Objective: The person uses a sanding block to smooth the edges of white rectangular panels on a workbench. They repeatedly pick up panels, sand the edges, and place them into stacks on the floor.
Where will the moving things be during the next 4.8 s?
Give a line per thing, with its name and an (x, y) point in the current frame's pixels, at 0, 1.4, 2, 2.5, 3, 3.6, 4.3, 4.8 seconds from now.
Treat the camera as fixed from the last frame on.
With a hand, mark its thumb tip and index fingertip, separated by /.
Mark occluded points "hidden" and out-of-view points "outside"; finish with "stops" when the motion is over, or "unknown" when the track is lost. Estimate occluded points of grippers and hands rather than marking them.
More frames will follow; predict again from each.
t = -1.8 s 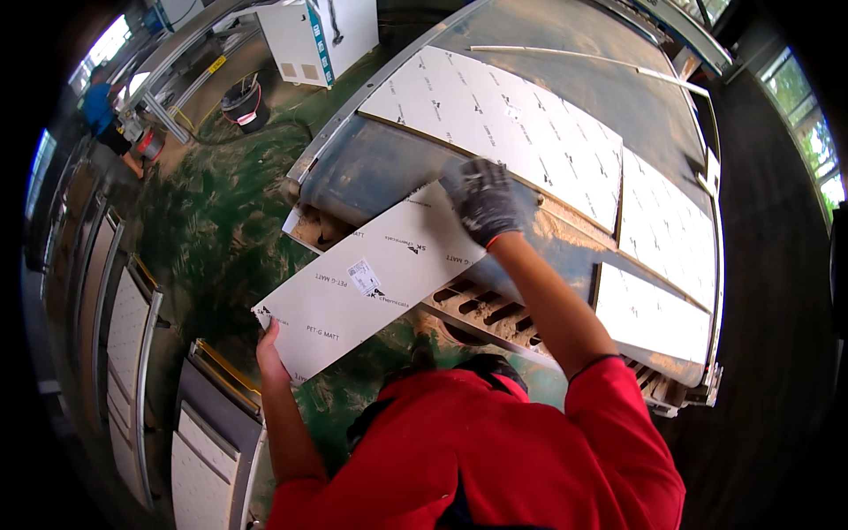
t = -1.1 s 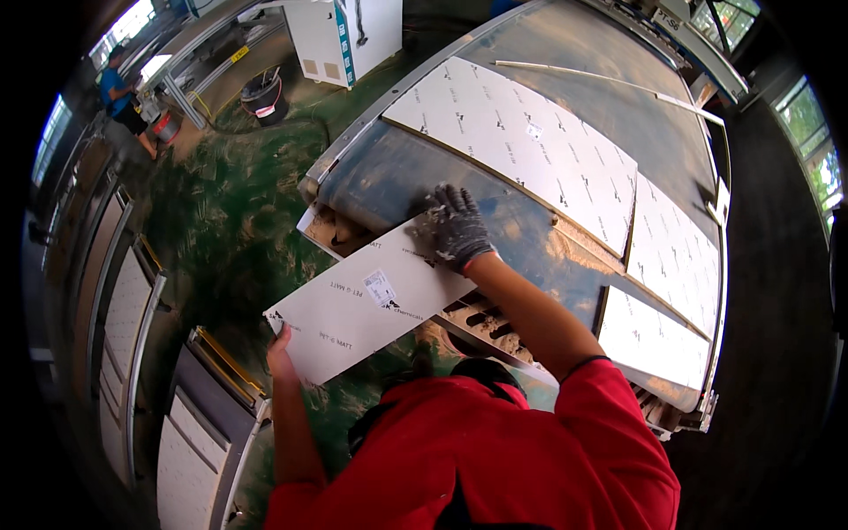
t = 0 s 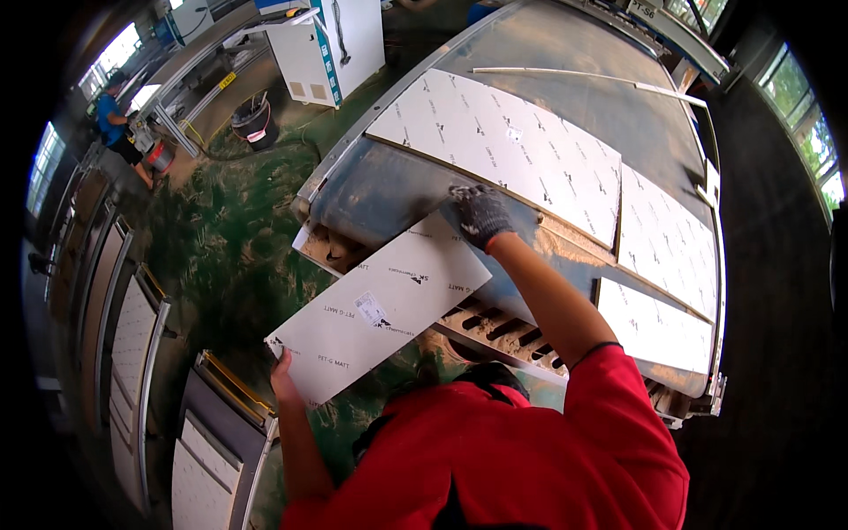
white rectangular panel with label: (378, 310) (421, 294) (646, 333) (658, 333) (655, 336) (632, 347) (565, 378) (349, 393)
white narrow rectangular panel: (656, 327) (656, 327) (656, 327) (656, 327) (632, 295) (588, 313) (452, 362) (257, 445)
left hand: (286, 352)/(296, 342) (289, 305)/(313, 295) (585, 284)/(582, 279) (619, 314)/(595, 293) (607, 322)/(588, 293) (579, 333)/(555, 328) (478, 377)/(450, 367) (281, 450)/(281, 450)
right hand: (454, 210)/(452, 193) (515, 265)/(517, 264) (705, 352)/(699, 353) (707, 348)/(704, 350) (696, 347)/(702, 347) (678, 357)/(688, 355) (632, 343)/(628, 341) (442, 308)/(439, 296)

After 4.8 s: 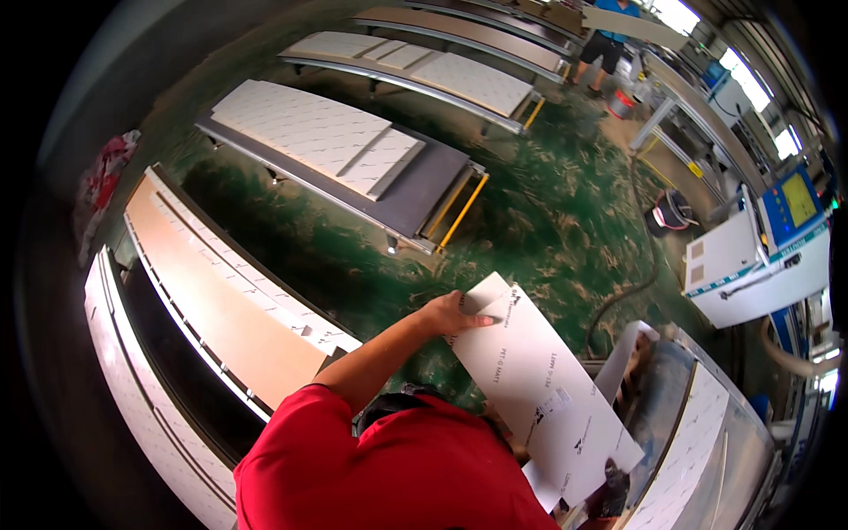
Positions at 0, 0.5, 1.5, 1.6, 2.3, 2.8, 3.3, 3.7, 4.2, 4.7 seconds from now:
white rectangular panel with label: (546, 395) (535, 268) (581, 124) (579, 121) (524, 67) (455, 33) (408, 26) (393, 28) (383, 45) (383, 48)
white narrow rectangular panel: (488, 289) (464, 193) (528, 84) (527, 83) (479, 50) (410, 28) (371, 24) (357, 31) (355, 51) (357, 56)
left hand: (491, 323)/(458, 300) (464, 217)/(441, 223) (523, 99)/(507, 112) (522, 97)/(507, 111) (472, 72)/(466, 87) (411, 40)/(408, 53) (372, 35)/(369, 46) (360, 41)/(361, 50) (361, 61)/(364, 67) (363, 61)/(361, 68)
right hand: (607, 462)/(607, 454) (605, 319)/(608, 310) (632, 157)/(632, 156) (631, 154)/(631, 153) (558, 68)/(554, 68) (494, 33)/(493, 35) (440, 22)/(441, 25) (419, 23)/(426, 22) (403, 36)/(408, 35) (400, 44)/(401, 41)

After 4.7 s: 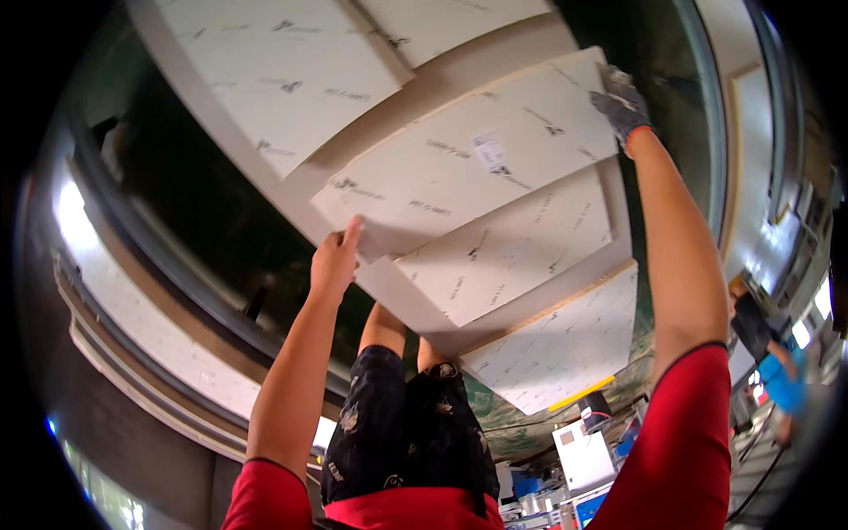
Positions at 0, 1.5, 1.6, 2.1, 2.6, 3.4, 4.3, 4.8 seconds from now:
white rectangular panel with label: (477, 156) (453, 159) (448, 163) (454, 159) (490, 157) (490, 157) hidden hidden
white narrow rectangular panel: (322, 208) (358, 249) (358, 249) (358, 249) (358, 249) hidden hidden hidden
left hand: (348, 225)/(342, 243) (332, 208)/(336, 224) (331, 202)/(331, 213) (358, 303)/(353, 317) (303, 359)/(302, 361) (496, 351)/(488, 340) (550, 433)/(550, 425) (544, 445)/(545, 442)

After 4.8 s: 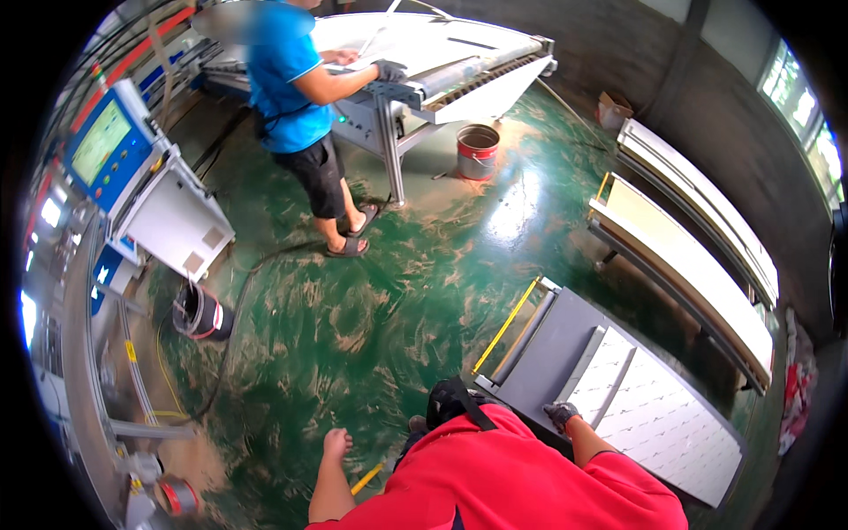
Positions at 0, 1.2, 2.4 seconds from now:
short wooden offcut strip: hidden (497, 44) (514, 50)
left hand: (346, 429)/(348, 432) (516, 130)/(514, 135) (512, 59)/(509, 57)
right hand: (545, 408)/(548, 419) (587, 259)/(587, 261) (569, 85)/(570, 86)

